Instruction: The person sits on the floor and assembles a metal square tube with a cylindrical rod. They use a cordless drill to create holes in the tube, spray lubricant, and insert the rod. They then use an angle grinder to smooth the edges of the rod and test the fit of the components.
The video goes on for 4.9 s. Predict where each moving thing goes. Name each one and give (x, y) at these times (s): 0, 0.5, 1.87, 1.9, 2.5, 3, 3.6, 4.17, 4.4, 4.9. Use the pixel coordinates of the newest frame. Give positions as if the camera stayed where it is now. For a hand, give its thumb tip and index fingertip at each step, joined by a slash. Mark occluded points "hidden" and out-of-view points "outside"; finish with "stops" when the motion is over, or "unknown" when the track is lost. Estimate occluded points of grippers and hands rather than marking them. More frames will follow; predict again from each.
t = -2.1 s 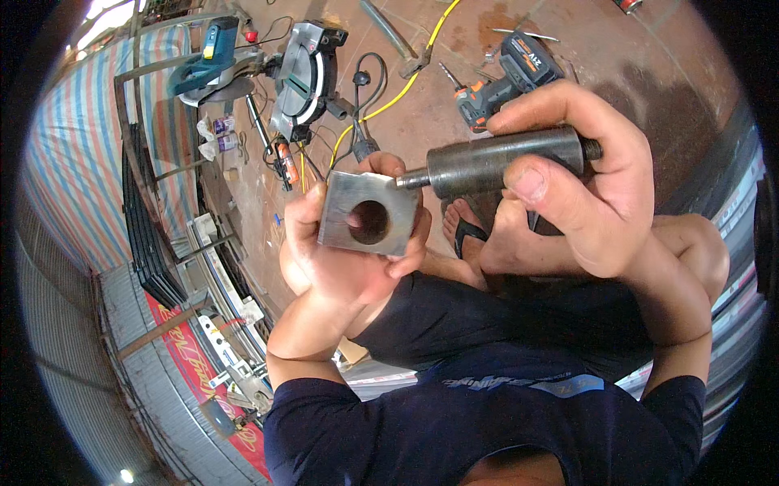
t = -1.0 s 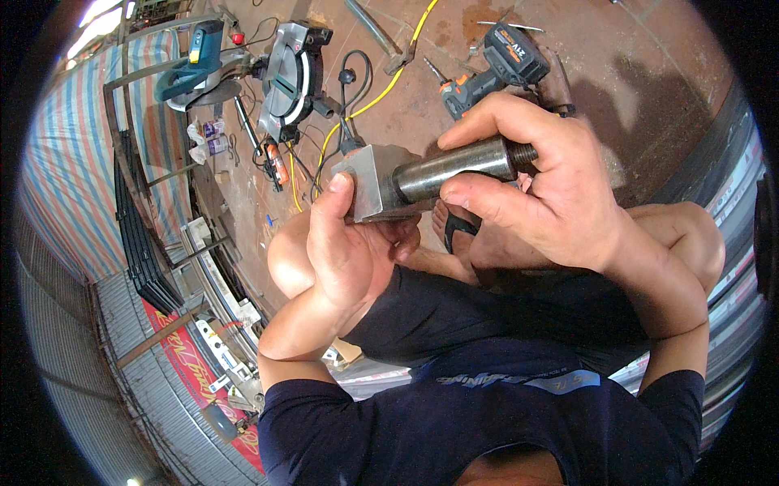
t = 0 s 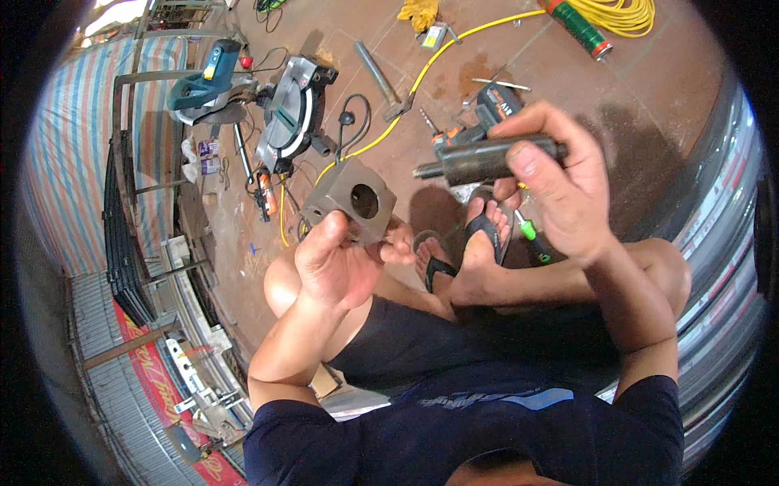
square metal block with a round hole: (351, 202) (384, 207) (409, 245) (410, 245) (408, 236) (394, 226) (294, 236) (333, 180) (399, 190) (395, 174)
cylindrical steel rod with threaded ends: (489, 159) (488, 167) (469, 231) (467, 234) (461, 243) (506, 157) (591, 153) (556, 150) stops
green and orange spray can: (577, 27) (577, 27) (577, 27) (577, 27) (577, 27) (577, 27) (577, 27) (550, 9) (572, 24) (485, 64)
left hand: (319, 220)/(376, 192) (413, 228)/(376, 192) (415, 253)/(385, 227) (414, 256)/(385, 229) (409, 252)/(380, 225) (403, 236)/(369, 216) (321, 251)/(272, 238) (340, 202)/(317, 179) (408, 203)/(392, 188) (405, 184)/(382, 171)
right hand: (505, 147)/(495, 137) (487, 180)/(484, 143) (454, 253)/(454, 206) (452, 259)/(453, 213) (444, 269)/(445, 224) (541, 148)/(525, 128) (587, 140)/(602, 132) (574, 35)/(578, 5) (564, 19)/outside (498, 47)/(489, 4)

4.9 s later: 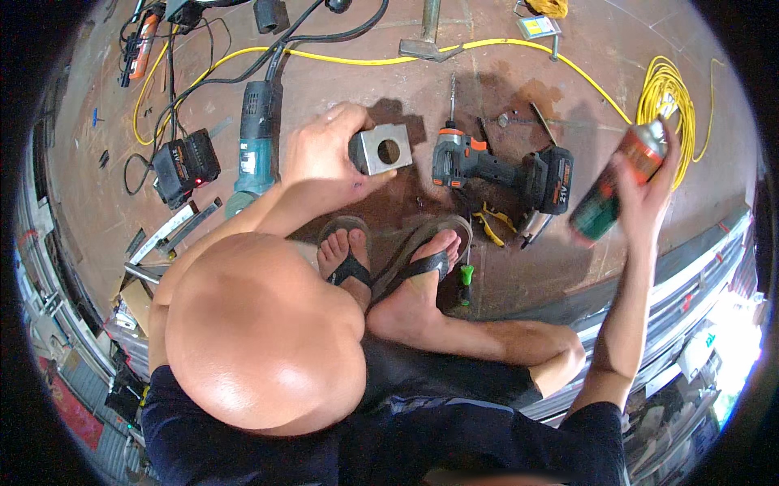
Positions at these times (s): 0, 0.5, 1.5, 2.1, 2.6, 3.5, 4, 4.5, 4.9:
square metal block with a round hole: (382, 149) (382, 177) (377, 171) (379, 180) (379, 173) (375, 175) (364, 177) stops
green and orange spray can: (617, 182) (360, 425) (416, 320) (425, 292) (430, 277) (433, 249) (587, 276) (522, 282) (522, 282)
left hand: (387, 171)/(366, 131) (379, 195)/(365, 155) (367, 196)/(362, 143) (379, 219)/(365, 158) (379, 207)/(367, 148) (376, 210)/(360, 158) (361, 198)/(348, 162) (360, 203)/(353, 167) (352, 198)/(357, 161)
right hand: (619, 156)/(652, 126) (425, 247)/(422, 190) (445, 242)/(410, 195) (436, 242)/(407, 201) (441, 243)/(412, 194) (437, 239)/(412, 192) (594, 228)/(647, 213) (555, 197)/(575, 163) (472, 157)/(459, 120)

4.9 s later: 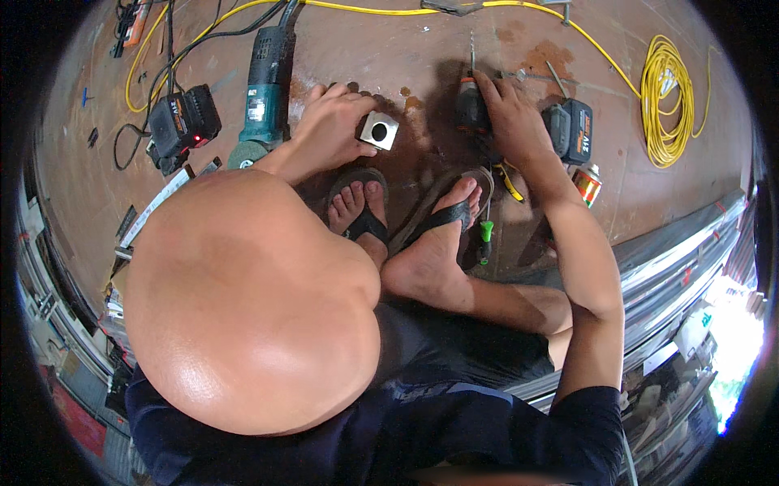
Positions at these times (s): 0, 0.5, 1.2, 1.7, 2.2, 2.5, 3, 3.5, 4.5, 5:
square metal block with a round hole: (377, 130) (382, 127) (380, 131) (383, 131) (383, 132) (386, 134) (388, 136) (401, 118) stops
grey and orange cordless drill: (517, 119) (472, 184) (449, 164) (456, 166) (458, 189) (462, 169) (457, 145) (470, 189) (473, 167) (466, 157)
left hand: (367, 150)/(373, 111) (361, 144)/(383, 110) (358, 129)/(375, 115) (362, 122)/(373, 118) (361, 126)/(371, 116) (366, 129)/(381, 117) (367, 132)/(382, 120) (385, 127)/(384, 102) (390, 126)/(388, 99) (395, 124)/(389, 100)
right hand: (491, 109)/(479, 72) (475, 212)/(435, 148) (459, 192)/(429, 132) (462, 189)/(428, 133) (454, 203)/(427, 149) (461, 179)/(424, 131) (463, 158)/(413, 125) (458, 203)/(441, 145) (463, 185)/(455, 142) (465, 171)/(457, 132)

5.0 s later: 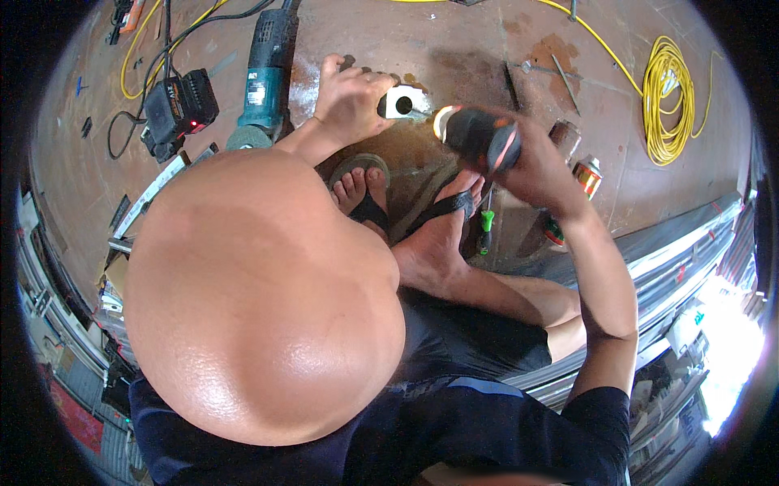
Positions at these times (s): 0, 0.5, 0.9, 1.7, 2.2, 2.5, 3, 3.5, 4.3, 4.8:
square metal block with a round hole: (402, 103) (398, 98) (380, 92) (390, 101) (394, 111) (382, 110) (398, 112) (399, 111) (401, 110) (386, 109)
grey and orange cordless drill: (489, 142) (581, 186) (546, 192) (497, 170) (454, 163) (434, 115) (439, 167) (454, 145) (456, 146) (447, 108)
left hand: (398, 111)/(393, 86) (376, 108)/(391, 84) (383, 116)/(388, 80) (377, 118)/(383, 86) (387, 126)/(390, 93) (390, 125)/(392, 95) (389, 125)/(392, 93) (390, 125)/(392, 93) (392, 124)/(391, 94) (384, 125)/(382, 95)
right hand: (470, 160)/(463, 120) (548, 180)/(561, 148) (508, 206)/(531, 147) (471, 191)/(479, 127) (446, 170)/(433, 130) (425, 142)/(428, 105) (446, 169)/(431, 139) (443, 161)/(441, 120) (449, 164)/(452, 129) (432, 144)/(450, 114)

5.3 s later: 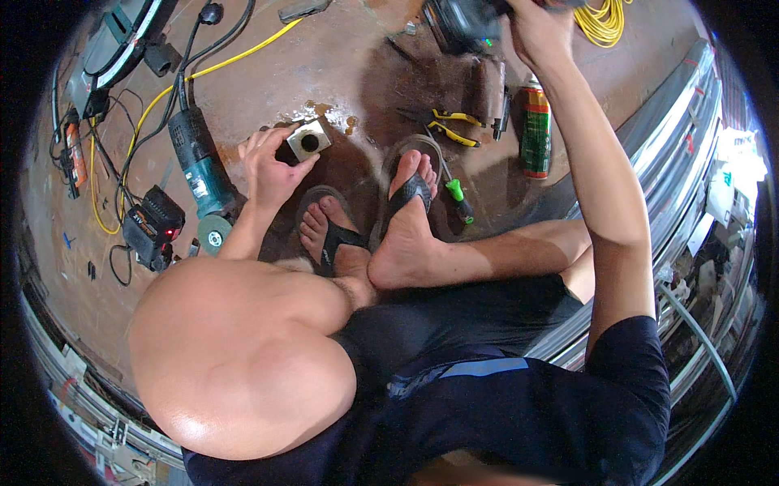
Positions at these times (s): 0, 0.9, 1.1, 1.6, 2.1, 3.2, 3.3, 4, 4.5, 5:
square metal block with a round hole: (307, 141) (306, 144) (304, 142) (304, 134) (313, 136) (363, 179) (363, 177) (366, 168) (382, 177) (381, 194)
cylindrical steel rod with threaded ends: (503, 113) (503, 113) (503, 113) (499, 101) (491, 121) (442, 129) (442, 130) (434, 131) (439, 130) (421, 147)
left hand: (311, 156)/(297, 129) (311, 161)/(293, 125) (308, 161)/(287, 121) (313, 137)/(274, 140) (320, 149)/(300, 119) (360, 209)/(370, 162) (363, 209)/(373, 162) (372, 198)/(375, 155) (381, 202)/(392, 167) (384, 203)/(399, 173)
right hand: outside (504, 36)/(512, 31) (510, 92)/(519, 92) (490, 103)/(508, 102) (477, 136)/(485, 102) (444, 131)/(447, 105) (443, 131)/(446, 104) (432, 135)/(433, 108) (434, 134)/(437, 109) (419, 142)/(420, 126)

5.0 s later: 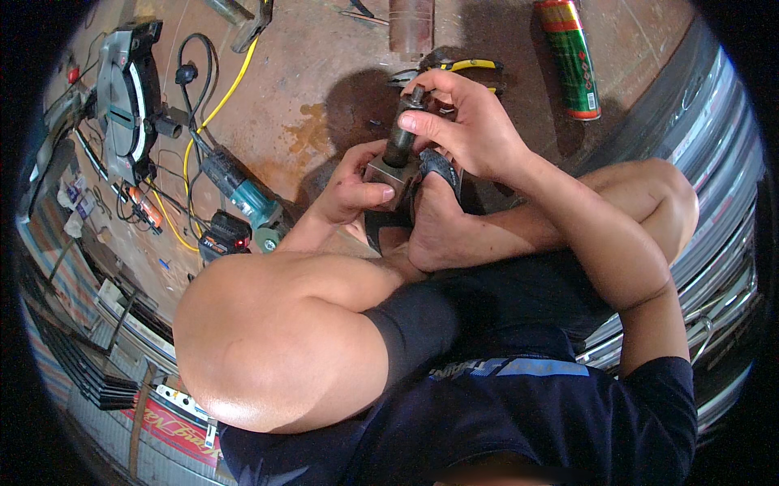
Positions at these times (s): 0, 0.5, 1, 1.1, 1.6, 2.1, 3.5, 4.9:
square metal block with a round hole: (388, 182) (394, 202) (379, 197) (381, 199) (382, 206) (373, 193) (342, 167) (316, 131)
cylindrical steel rod with threaded ends: (405, 128) (414, 152) (390, 147) (393, 149) (396, 160) (399, 137) (415, 78) (392, 148)
left hand: (386, 196)/(412, 151) (372, 210)/(418, 174) (345, 199)/(410, 169) (343, 199)/(413, 175) (335, 203)/(419, 177) (349, 188)/(425, 151) (347, 191)/(352, 163) (332, 154)/(322, 151)
right hand: (400, 124)/(406, 99) (391, 145)/(430, 132) (400, 144)/(380, 118) (401, 139)/(388, 119) (404, 164)/(397, 123) (407, 132)/(407, 106) (443, 87)/(446, 64) (403, 164)/(413, 116)

